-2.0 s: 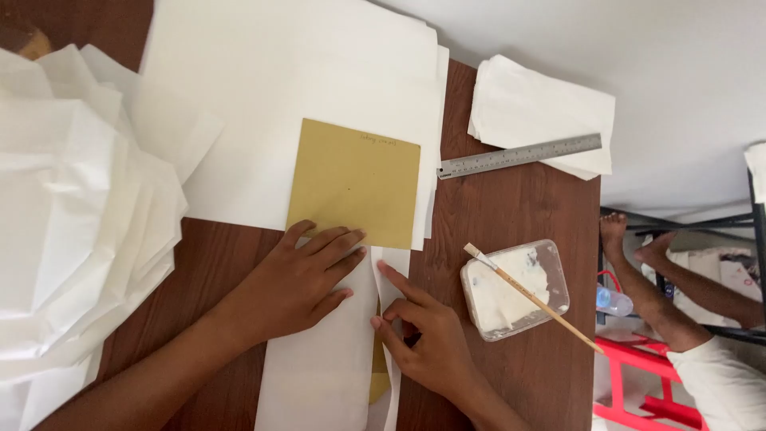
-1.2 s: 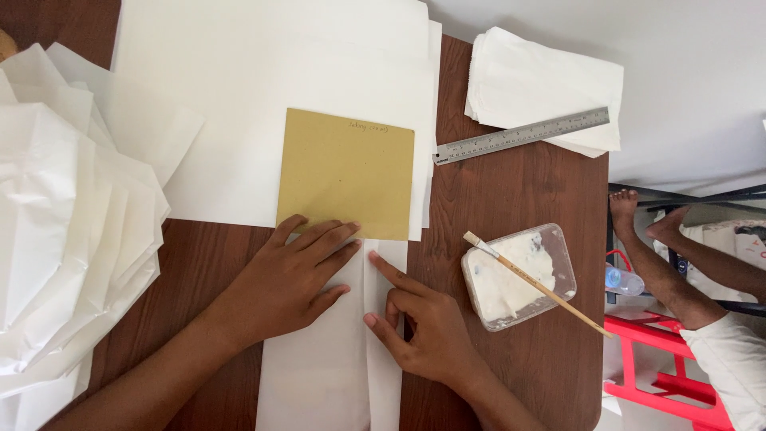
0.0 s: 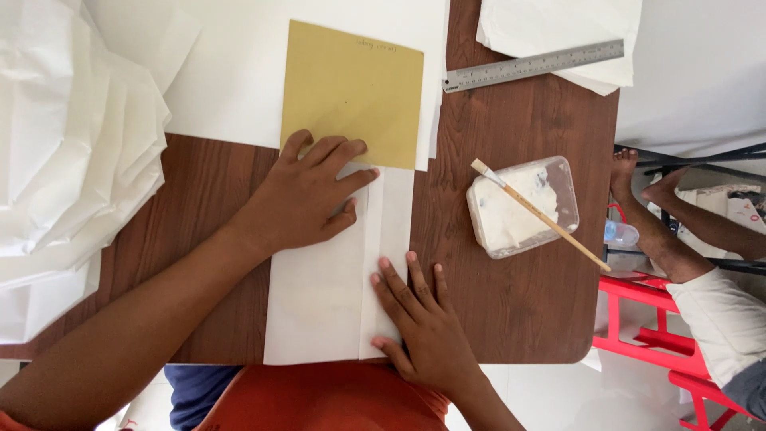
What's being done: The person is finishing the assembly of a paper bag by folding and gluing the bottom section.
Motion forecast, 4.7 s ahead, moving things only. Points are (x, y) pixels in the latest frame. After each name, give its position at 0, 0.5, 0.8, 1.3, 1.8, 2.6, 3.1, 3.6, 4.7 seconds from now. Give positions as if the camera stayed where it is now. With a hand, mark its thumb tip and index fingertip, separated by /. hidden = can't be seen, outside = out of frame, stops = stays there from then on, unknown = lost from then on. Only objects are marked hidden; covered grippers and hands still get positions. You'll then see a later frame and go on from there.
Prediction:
white paper bag: (340, 261) (339, 262) (339, 267) (341, 262) (349, 275) (352, 271) (352, 271) (343, 268) (342, 266)
left hand: (351, 199)/(368, 173) (351, 201)/(368, 178) (351, 202)/(364, 179) (353, 199)/(368, 178) (372, 254)/(397, 204) (344, 371)/(350, 383) (329, 369)/(329, 376) (296, 366)/(322, 335) (309, 332)/(314, 306)
right hand: (369, 338)/(374, 276) outside/(352, 361) (407, 398)/(391, 366) (350, 397)/(358, 330) (435, 359)/(431, 332) (452, 328)/(452, 305) (450, 327)/(448, 307) (449, 328)/(445, 309) (390, 303)/(383, 298)

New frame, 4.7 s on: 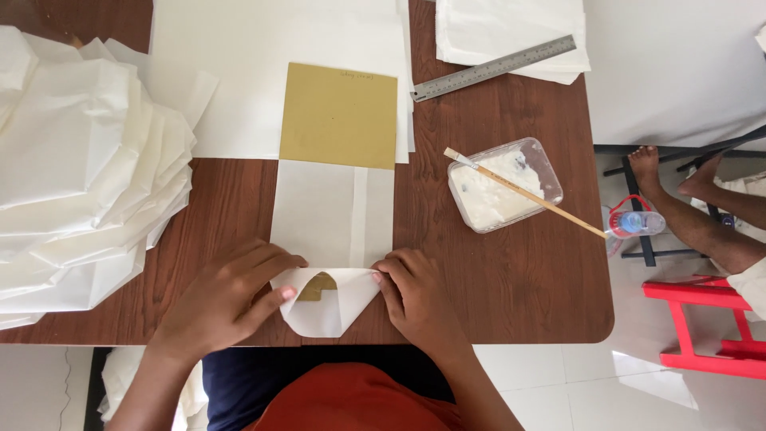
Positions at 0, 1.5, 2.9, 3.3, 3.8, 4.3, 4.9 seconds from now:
white paper bag: (333, 245) (337, 230) stops
left hand: (296, 285)/(304, 271) (330, 204)/(325, 211) (319, 212)/(329, 201) (310, 228)/(333, 203) (309, 233)/(334, 204) stops
right hand: (378, 275)/(373, 273) (346, 211)/(344, 213) (352, 216)/(355, 217) (345, 316)/(345, 254) (327, 372)/(319, 326) (321, 410)/(304, 334) (343, 321)/(351, 268)

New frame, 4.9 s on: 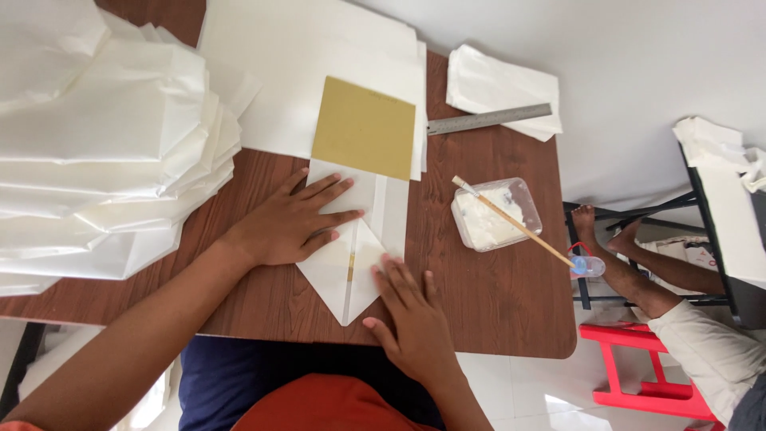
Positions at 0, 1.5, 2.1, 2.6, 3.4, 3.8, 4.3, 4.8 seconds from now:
white paper bag: (353, 238) (356, 222) (357, 223) (357, 221) (355, 224) (354, 232) stops
left hand: (337, 235)/(362, 213) (340, 222)/(340, 226) (333, 225)/(340, 224) (332, 226)/(338, 228) (349, 241)/(329, 237) (339, 243)/(328, 240) (323, 234)/(334, 227) (319, 240)/(335, 244)
right hand: (365, 317)/(375, 269) (372, 231)/(374, 235) (378, 242)/(383, 238) (382, 240)/(379, 239) (370, 237)/(381, 242) (372, 246)/(391, 235) (387, 246)/(387, 236) (381, 275)/(351, 255)

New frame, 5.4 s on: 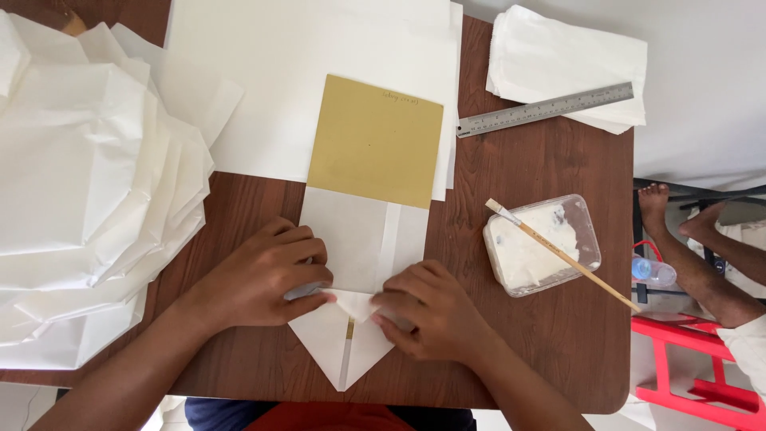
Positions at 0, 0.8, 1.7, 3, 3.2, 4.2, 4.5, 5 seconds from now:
white paper bag: (357, 283) (361, 286) (376, 284) (370, 251) (370, 252) (372, 278) stops
wooden glue brush: (563, 256) (563, 256) (565, 260) (634, 341) (640, 333) (531, 308) (439, 331) (465, 308)
left hand: (337, 296)/(322, 288) (335, 275)/(350, 267) (384, 257)/(379, 257) (368, 250)/(361, 241) (366, 248)/(362, 242) (354, 314)/(387, 241) stops
right hand: (374, 315)/(375, 303) (391, 280)/(391, 275) (633, 295)/(605, 281) (683, 368)/(657, 356) (703, 375)/(675, 359) (558, 314)/(541, 301) (474, 353)/(479, 360) (535, 321)/(512, 332)

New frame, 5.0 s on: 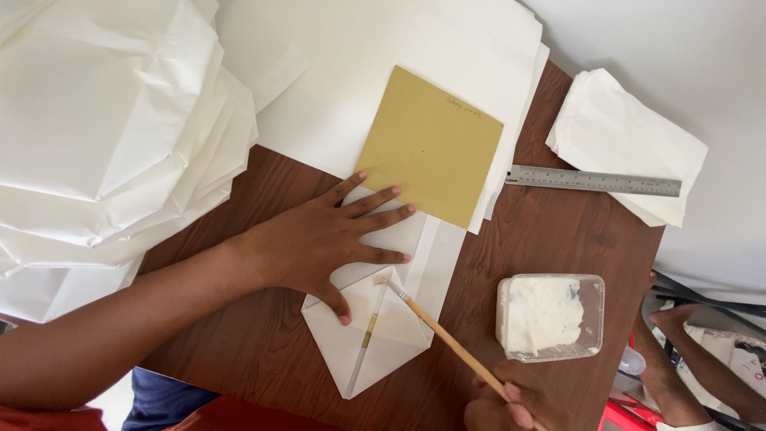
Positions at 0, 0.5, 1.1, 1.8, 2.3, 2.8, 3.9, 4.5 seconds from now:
wooden glue brush: (461, 353) (457, 367) (460, 364) (473, 376) (494, 383) (514, 390) (546, 374) (512, 363)
left hand: (347, 330)/(407, 259) (346, 329)/(409, 255) (347, 330)/(410, 253) (346, 326)/(401, 273) (344, 326)/(401, 270) (345, 325)/(401, 269) (346, 329)/(408, 249) (345, 330)/(408, 247)
right hand: (531, 394)/(502, 394) (510, 402)/(478, 397) (506, 415)/(499, 399) outside/(518, 424) (544, 426)/(526, 405) (554, 418)/(532, 400) (577, 378)/(555, 370) (541, 366)/(528, 360)

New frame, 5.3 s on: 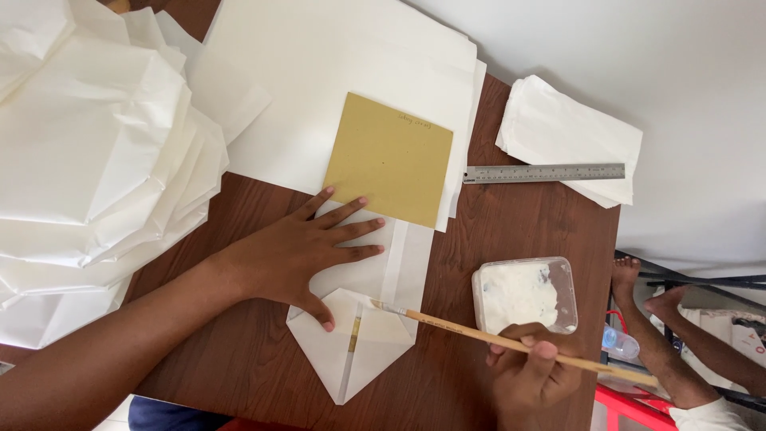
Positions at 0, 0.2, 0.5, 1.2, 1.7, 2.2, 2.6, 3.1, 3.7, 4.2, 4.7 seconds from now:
white paper bag: (360, 298) (360, 298) (360, 296) (360, 298) (359, 304) (356, 314) (349, 318) (351, 308) (361, 294) stops
wooden glue brush: (515, 345) (539, 343) (515, 337) (522, 332) (591, 299) (554, 290) (552, 297) (547, 291) stops
left hand: (333, 335)/(380, 249) (333, 335)/(380, 249) (335, 334)/(381, 248) (334, 333)/(381, 249) (339, 317)/(355, 283) (327, 306)/(326, 304) (322, 303)/(321, 299) (318, 298)/(314, 295) (326, 291)/(315, 298) stops
right hand: (550, 349)/(532, 347) (578, 353)/(559, 346) (549, 341)/(531, 340) (557, 331)/(536, 335) (651, 301)/(613, 304) (598, 289)/(581, 323) (605, 296)/(603, 332) (391, 326)/(404, 316) (393, 311)/(391, 307) (400, 308)/(397, 305) (371, 315)/(367, 320)

